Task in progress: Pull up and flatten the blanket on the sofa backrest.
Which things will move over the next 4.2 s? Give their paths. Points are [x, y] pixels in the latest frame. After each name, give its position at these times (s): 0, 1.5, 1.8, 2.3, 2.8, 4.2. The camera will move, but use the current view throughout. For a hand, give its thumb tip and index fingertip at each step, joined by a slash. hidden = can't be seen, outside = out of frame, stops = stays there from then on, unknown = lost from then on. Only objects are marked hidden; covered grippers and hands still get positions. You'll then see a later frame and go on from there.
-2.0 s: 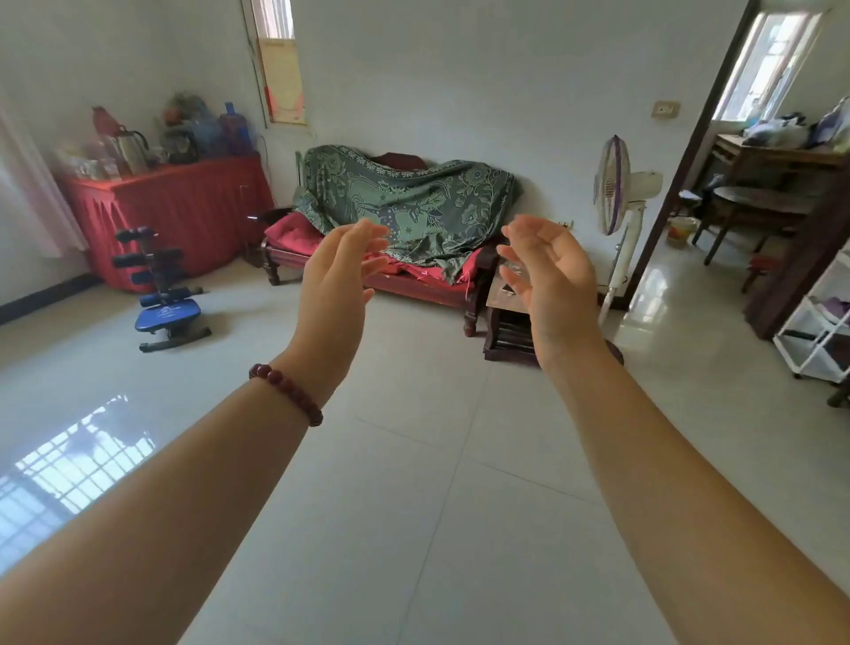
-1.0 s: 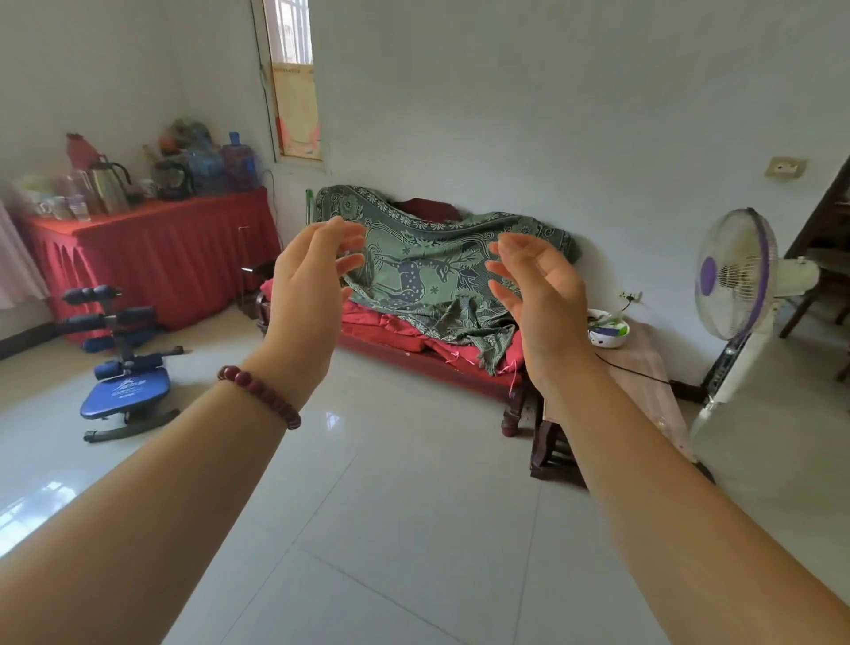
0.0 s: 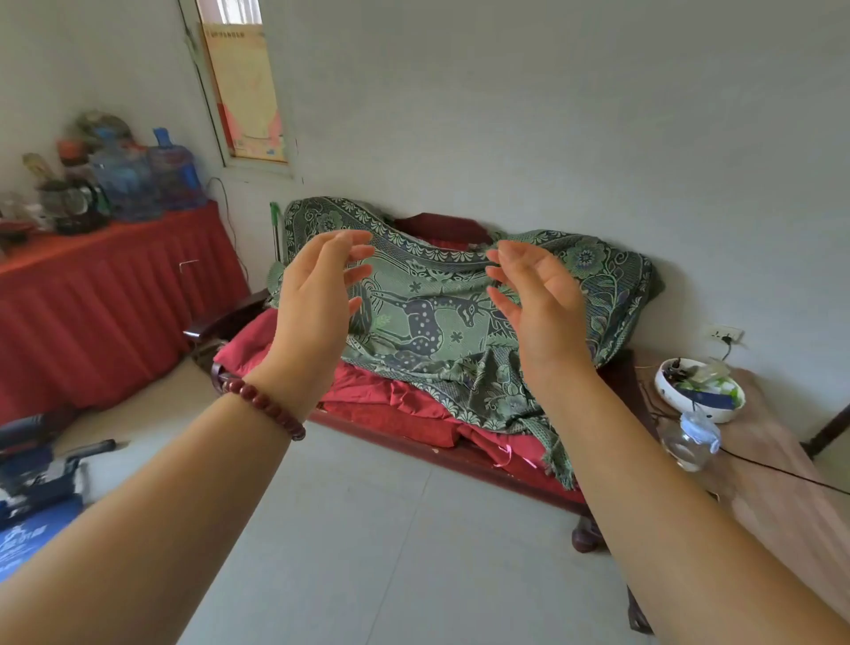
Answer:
left hand: [348, 238]/[372, 234] [379, 145]/[384, 145] [390, 147]/[395, 147] [398, 160]/[402, 159] [392, 186]/[395, 185] [397, 246]/[396, 251]
right hand: [498, 249]/[499, 247] [422, 152]/[419, 150] [428, 152]/[426, 149] [434, 166]/[433, 164] [423, 188]/[421, 187] [433, 258]/[434, 266]

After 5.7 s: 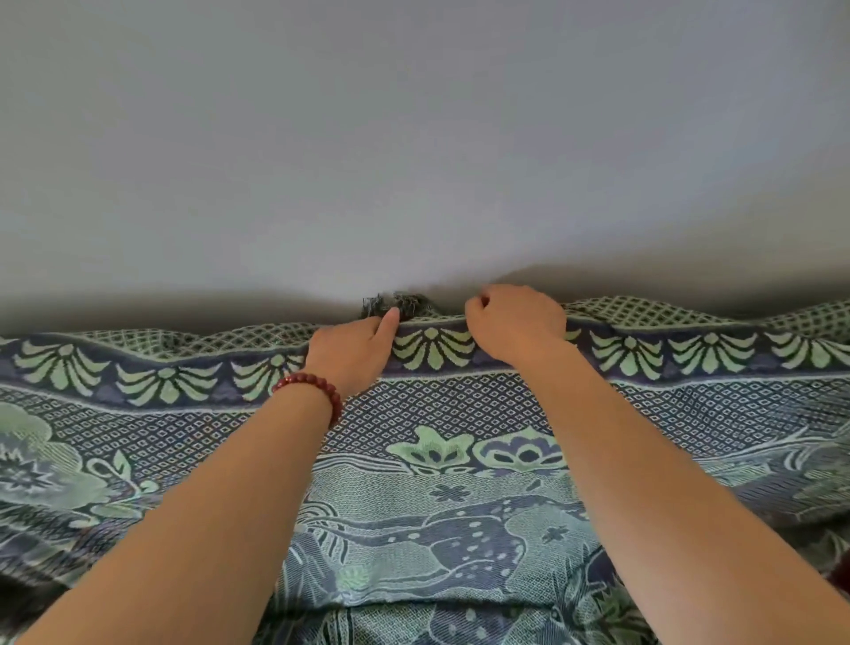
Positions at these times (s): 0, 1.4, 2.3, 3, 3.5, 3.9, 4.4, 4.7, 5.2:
left hand: [396, 309]/[385, 341] [328, 309]/[347, 280] [643, 336]/[638, 302] [626, 285]/[617, 286] [613, 289]/[606, 277] [659, 287]/[616, 288] [645, 299]/[616, 303] [639, 284]/[599, 308] [609, 296]/[575, 305]
right hand: [481, 290]/[493, 317] [424, 291]/[421, 292] [715, 330]/[694, 305] [730, 264]/[714, 278] [716, 273]/[702, 276] [706, 310]/[706, 321] [671, 295]/[687, 329] [670, 290]/[678, 331] [660, 297]/[658, 332]

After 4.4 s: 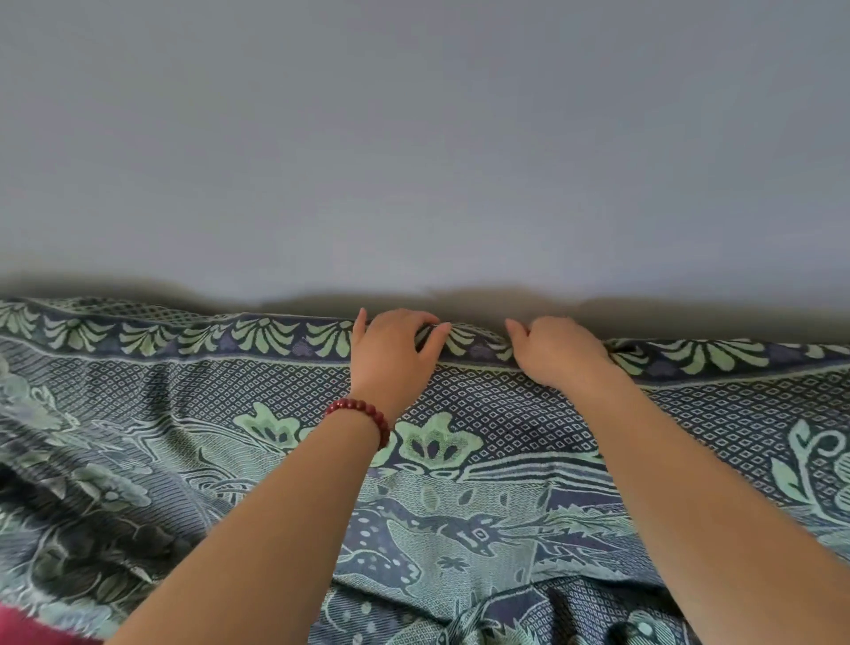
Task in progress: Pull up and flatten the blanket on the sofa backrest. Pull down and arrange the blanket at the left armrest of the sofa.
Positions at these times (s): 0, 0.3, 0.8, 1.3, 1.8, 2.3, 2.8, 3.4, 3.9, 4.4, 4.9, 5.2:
left hand: [445, 317]/[440, 320] [446, 302]/[434, 323] [418, 311]/[412, 319] [421, 295]/[427, 284] [293, 433]/[313, 431] outside unknown
right hand: [509, 318]/[536, 356] [500, 312]/[524, 356] [490, 318]/[506, 355] [490, 309]/[486, 309] [397, 411]/[412, 375] outside unknown

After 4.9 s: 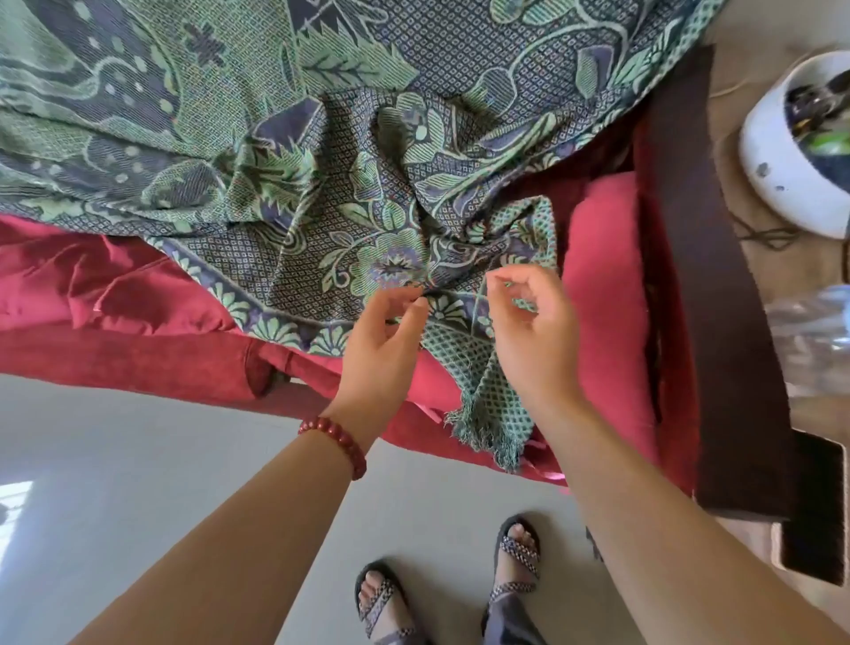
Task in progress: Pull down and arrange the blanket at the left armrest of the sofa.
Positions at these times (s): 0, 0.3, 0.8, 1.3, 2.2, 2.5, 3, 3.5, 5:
left hand: [422, 298]/[427, 292] [432, 307]/[436, 308] [444, 325]/[408, 324] [450, 323]/[420, 306] [396, 345]/[404, 345] [330, 325]/[282, 340] [329, 322]/[332, 314] [307, 298]/[321, 302] [262, 408]/[266, 409]
right hand: [493, 278]/[490, 274] [489, 296]/[488, 293] [482, 324]/[492, 303] [497, 316]/[493, 291] [448, 359]/[444, 347] [440, 378]/[446, 344] [424, 360]/[422, 333] [442, 336]/[426, 315] [371, 431]/[368, 411]

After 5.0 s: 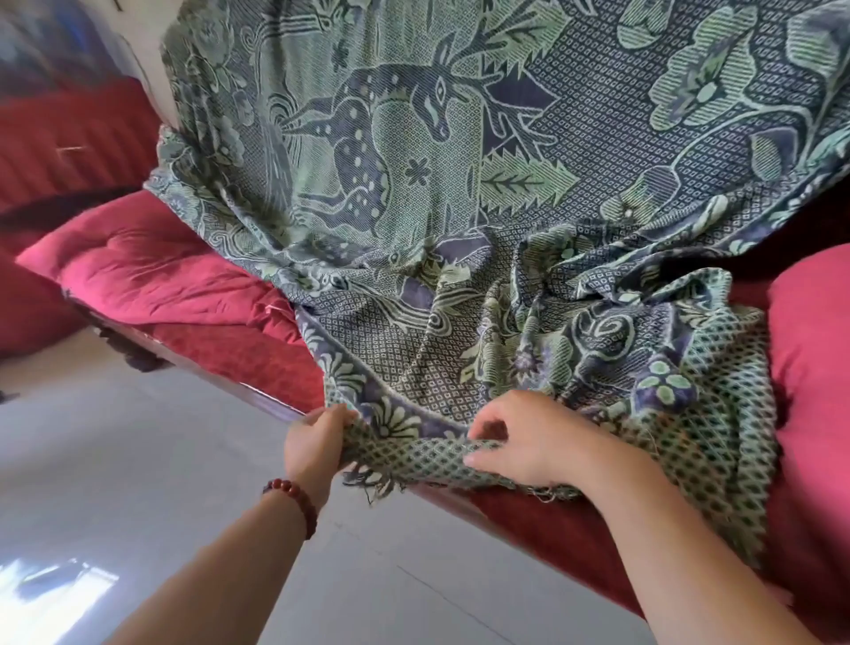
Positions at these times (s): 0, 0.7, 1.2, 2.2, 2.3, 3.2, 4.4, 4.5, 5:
left hand: [348, 413]/[352, 416] [316, 410]/[316, 411] [286, 306]/[299, 312] [219, 378]/[214, 381] [213, 405]/[218, 406] [224, 311]/[206, 301] [144, 253]/[144, 246] [147, 257]/[145, 250] [171, 265]/[169, 251]
right hand: [462, 453]/[464, 437] [301, 427]/[314, 401] [347, 396]/[344, 395] [312, 442]/[315, 447] [309, 458]/[314, 468] [242, 329]/[248, 307] [181, 221]/[188, 208] [181, 227]/[188, 214] [187, 222]/[194, 212]

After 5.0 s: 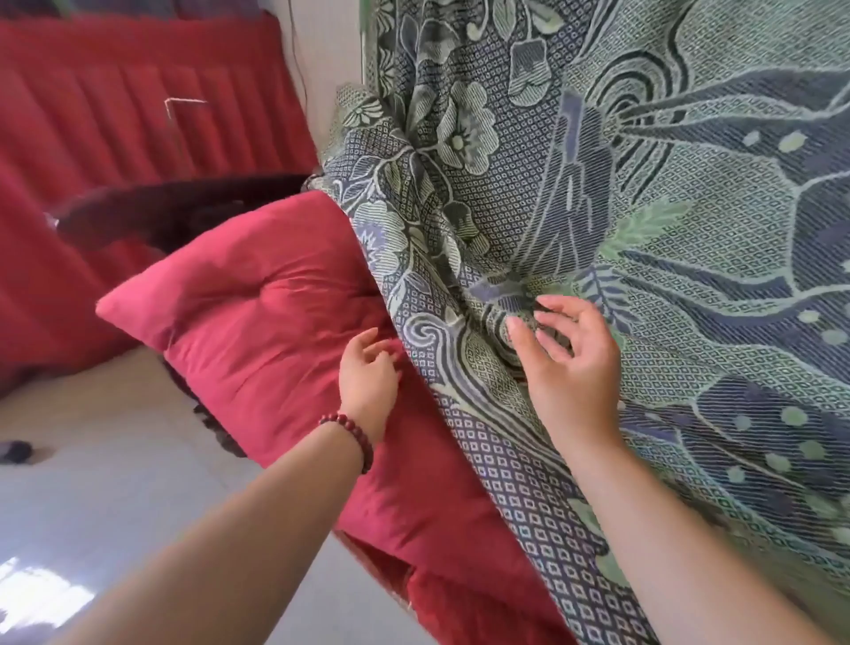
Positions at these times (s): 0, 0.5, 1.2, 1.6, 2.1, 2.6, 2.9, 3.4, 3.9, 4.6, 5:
left hand: [380, 359]/[377, 327] [430, 321]/[423, 327] [410, 310]/[420, 320] [267, 305]/[278, 324] [257, 303]/[278, 329] [309, 309]/[312, 312] [225, 279]/[257, 302] [161, 296]/[177, 317] [239, 285]/[244, 301] [184, 230]/[173, 221] [134, 282]/[139, 276]
right hand: [511, 318]/[537, 301] [490, 303]/[516, 290] [456, 301]/[479, 284] [387, 283]/[412, 264] [392, 311]/[413, 294] [369, 316]/[389, 297] [356, 337]/[371, 311] [297, 324]/[312, 298] [347, 311]/[367, 290] [287, 310]/[305, 288] [236, 355]/[260, 335]

